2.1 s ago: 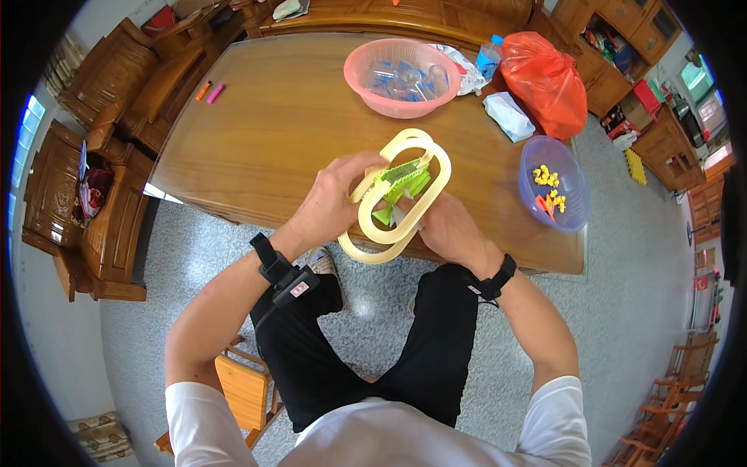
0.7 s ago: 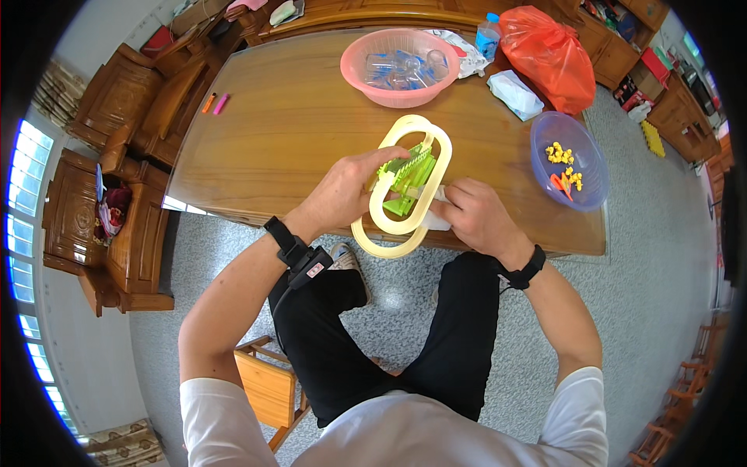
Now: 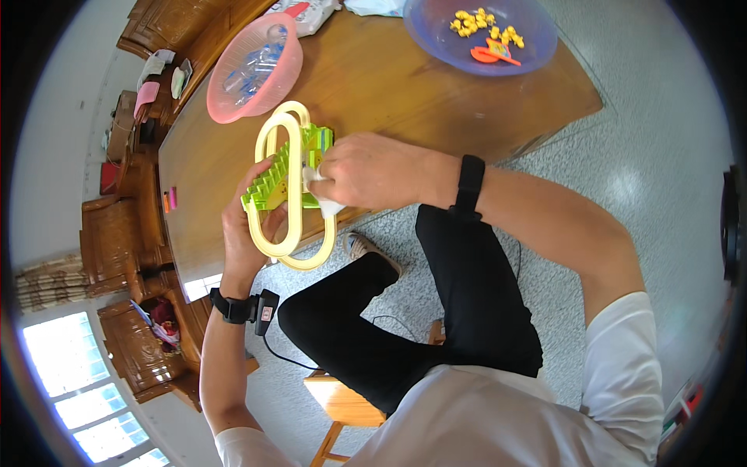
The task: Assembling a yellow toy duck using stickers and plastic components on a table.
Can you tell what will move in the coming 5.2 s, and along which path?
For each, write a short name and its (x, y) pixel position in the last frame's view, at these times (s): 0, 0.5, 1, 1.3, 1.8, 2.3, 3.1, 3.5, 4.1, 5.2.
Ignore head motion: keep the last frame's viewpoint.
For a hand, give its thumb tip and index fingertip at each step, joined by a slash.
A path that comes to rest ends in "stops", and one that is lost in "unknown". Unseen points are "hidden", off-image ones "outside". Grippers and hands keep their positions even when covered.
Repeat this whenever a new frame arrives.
green and cream toy slide track: (288, 179) (290, 176) (290, 169) (287, 183) (320, 151) (321, 150) (320, 151) (310, 153) stops
crumpled white wipe: (323, 194) (402, 120) (390, 220) (380, 219) (354, 196) (360, 169) (365, 187) (358, 177) (348, 156) (352, 162)
left hand: (292, 202)/(271, 160) (289, 195)/(249, 156) (301, 180)/(270, 152) (255, 205)/(214, 195) (283, 217)/(288, 209) (295, 210)/(308, 199) (299, 215)/(313, 202) (302, 219)/(311, 205) (303, 218)/(316, 204) (299, 218)/(317, 203)
right hand: (343, 187)/(329, 179) (420, 135)/(389, 123) (411, 229)/(367, 220) (408, 217)/(360, 213) (372, 194)/(329, 181) (382, 169)/(343, 151) (369, 191)/(341, 181) (376, 170)/(338, 173) (370, 161)/(340, 154) (372, 169)/(345, 155)

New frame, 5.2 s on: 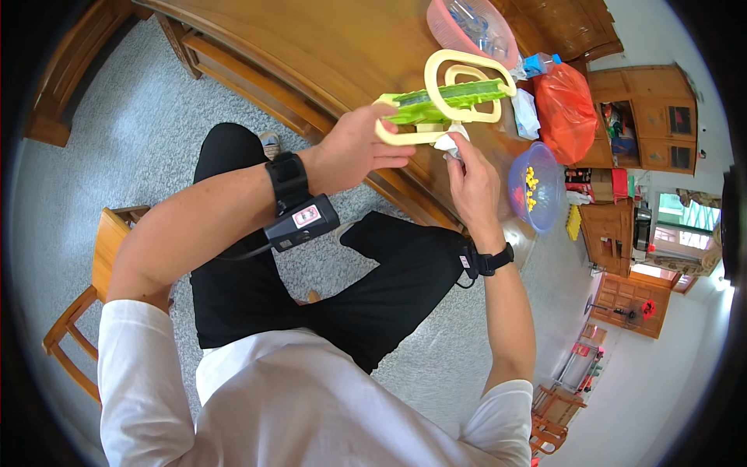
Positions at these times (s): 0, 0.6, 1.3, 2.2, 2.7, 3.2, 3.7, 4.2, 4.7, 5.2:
crumpled white wipe: (449, 144) (458, 146) (413, 169) (421, 158) (405, 145) (416, 176) (403, 169) (411, 180) (413, 201) (428, 197)
left hand: (387, 110)/(404, 122) (392, 118)/(414, 151) (387, 121)/(409, 149) (398, 126)/(429, 140) (397, 140)/(410, 148) (398, 148)/(409, 155) (401, 145)/(415, 151) (404, 150)/(415, 154) (399, 141)/(409, 152) (394, 135)/(406, 147)
right hand: (451, 161)/(454, 137) (466, 155)/(467, 137) (422, 182)/(420, 169) (425, 157)/(426, 143) (415, 153)/(411, 144) (416, 167)/(401, 156) (411, 154)/(410, 147) (415, 158)/(406, 150) (416, 177)/(408, 169) (436, 176)/(425, 170)

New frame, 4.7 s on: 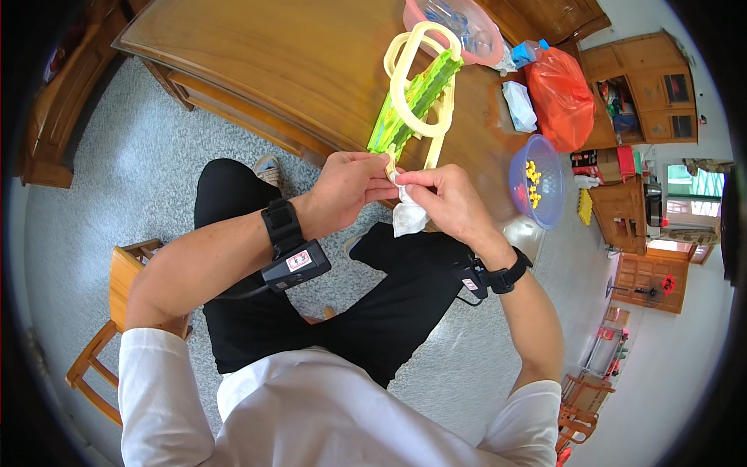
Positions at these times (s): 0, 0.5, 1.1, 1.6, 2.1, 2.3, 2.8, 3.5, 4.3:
crumpled white wipe: (409, 214) (422, 208) (449, 167) (434, 197) (447, 224) (542, 213) (525, 195) (534, 204) (473, 131)
small orange toy flag with duck sticker: hidden hidden hidden hidden hidden (540, 202) (518, 193) (528, 172) (480, 94)
left hand: (387, 154)/(399, 164) (382, 150)/(396, 159) (375, 136)/(387, 150) (379, 159)/(386, 153) (423, 222)/(435, 217) (381, 183)/(390, 187) (377, 194)/(385, 201) (415, 164)/(420, 165) (417, 69)/(429, 39)
right hand: (409, 189)/(400, 181) (429, 186)/(417, 181) (459, 158)/(449, 143) (452, 201)/(450, 182) (438, 234)/(449, 224) (541, 212)/(542, 205) (518, 203)/(523, 182) (532, 180)/(521, 173) (482, 103)/(475, 99)

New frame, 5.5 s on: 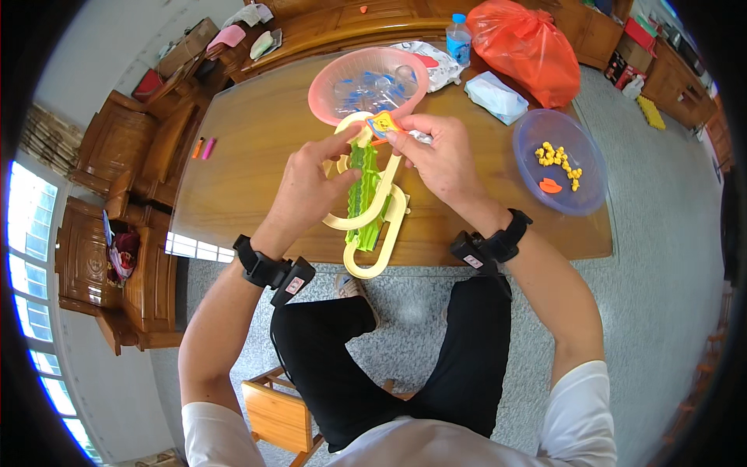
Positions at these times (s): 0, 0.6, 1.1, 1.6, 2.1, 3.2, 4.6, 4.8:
crumpled white wipe: (420, 137) (405, 120) (385, 113) (410, 113) (459, 192) (475, 195) hidden hidden
small orange toy flag with duck sticker: (383, 124) (370, 121) (357, 118) (370, 120) (427, 195) (441, 178) (566, 188) (566, 188)
left hand: (356, 174)/(359, 134) (360, 174)/(359, 132) (361, 173)/(359, 135) (364, 171)/(363, 136) (339, 206)/(342, 178) (357, 209)/(365, 211) (237, 267)/(241, 261) (252, 278)/(256, 275)
right hand: (392, 132)/(387, 127) (377, 125)/(378, 125) (371, 121)/(376, 129) (385, 122)/(386, 128) (432, 186)/(412, 178) (450, 173)/(452, 157) (590, 157)/(589, 149) (603, 150)/(604, 140)

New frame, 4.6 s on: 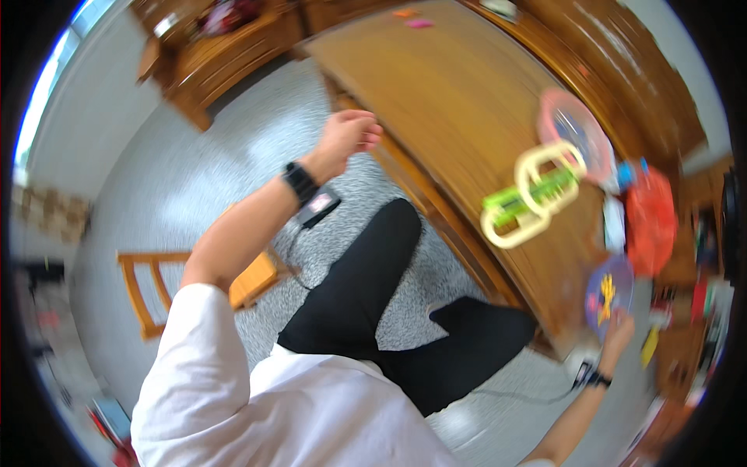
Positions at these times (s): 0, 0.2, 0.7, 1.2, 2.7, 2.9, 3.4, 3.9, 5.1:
crumpled white wipe: hidden hidden hidden (556, 371) hidden hidden (407, 194) (507, 251) (539, 320)
open shoebox: hidden (418, 164) (420, 163) hidden (329, 204) (326, 203) (331, 197) (346, 188) (392, 163)
large flat yellow plastic duck: hidden hidden hidden hidden (364, 171) (364, 172) (379, 162) (504, 179) (548, 275)
left hand: (375, 120)/(377, 119) (350, 136)/(354, 138) (416, 169)/(428, 146) (423, 170)/(429, 160) (291, 255)/(289, 239) (290, 254)/(286, 239) (292, 247)/(290, 232) (292, 226)/(288, 212) (379, 167)/(377, 158)
right hand: (616, 314)/(620, 310) (628, 319)/(633, 315) (622, 353)/(625, 350) (551, 355)/(553, 353) (359, 226)/(353, 221) (370, 204)/(381, 195) (396, 168)/(397, 181) (517, 209)/(497, 210) (555, 297)/(561, 282)

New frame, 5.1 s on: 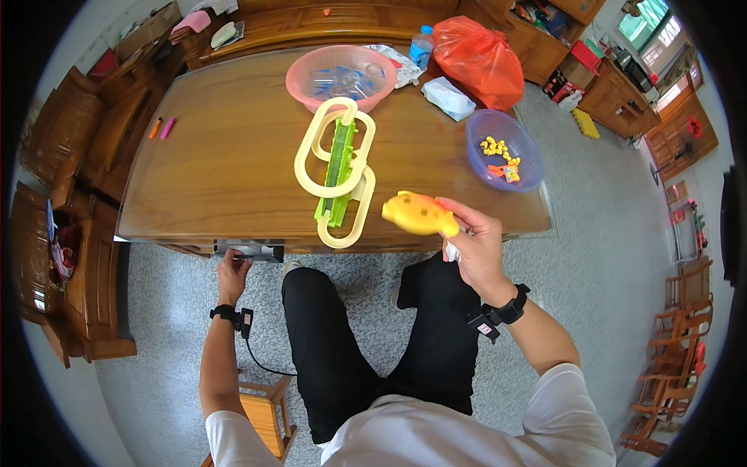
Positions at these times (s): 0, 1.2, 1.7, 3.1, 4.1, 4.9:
green and cream toy slide track: (338, 170) (338, 170) (338, 170) (351, 170) (365, 168) (364, 172)
crumpled white wipe: (452, 250) (429, 218) (438, 228) (401, 169) (410, 156) hidden
open shoebox: (250, 251) (234, 263) (234, 263) hidden hidden hidden
large flat yellow plastic duck: (419, 214) (366, 198) (395, 190) (382, 133) (383, 128) (374, 121)
left hand: (249, 259)/(241, 254) (345, 187)/(374, 183) (361, 197)/(374, 195) (352, 153)/(350, 119) (358, 154)/(349, 124) (361, 151)/(348, 132)
right hand: (444, 220)/(437, 203) (402, 208)/(398, 153) (408, 204)/(401, 187) (379, 147)/(378, 144) (389, 144)/(391, 142) (381, 140)/(380, 131)

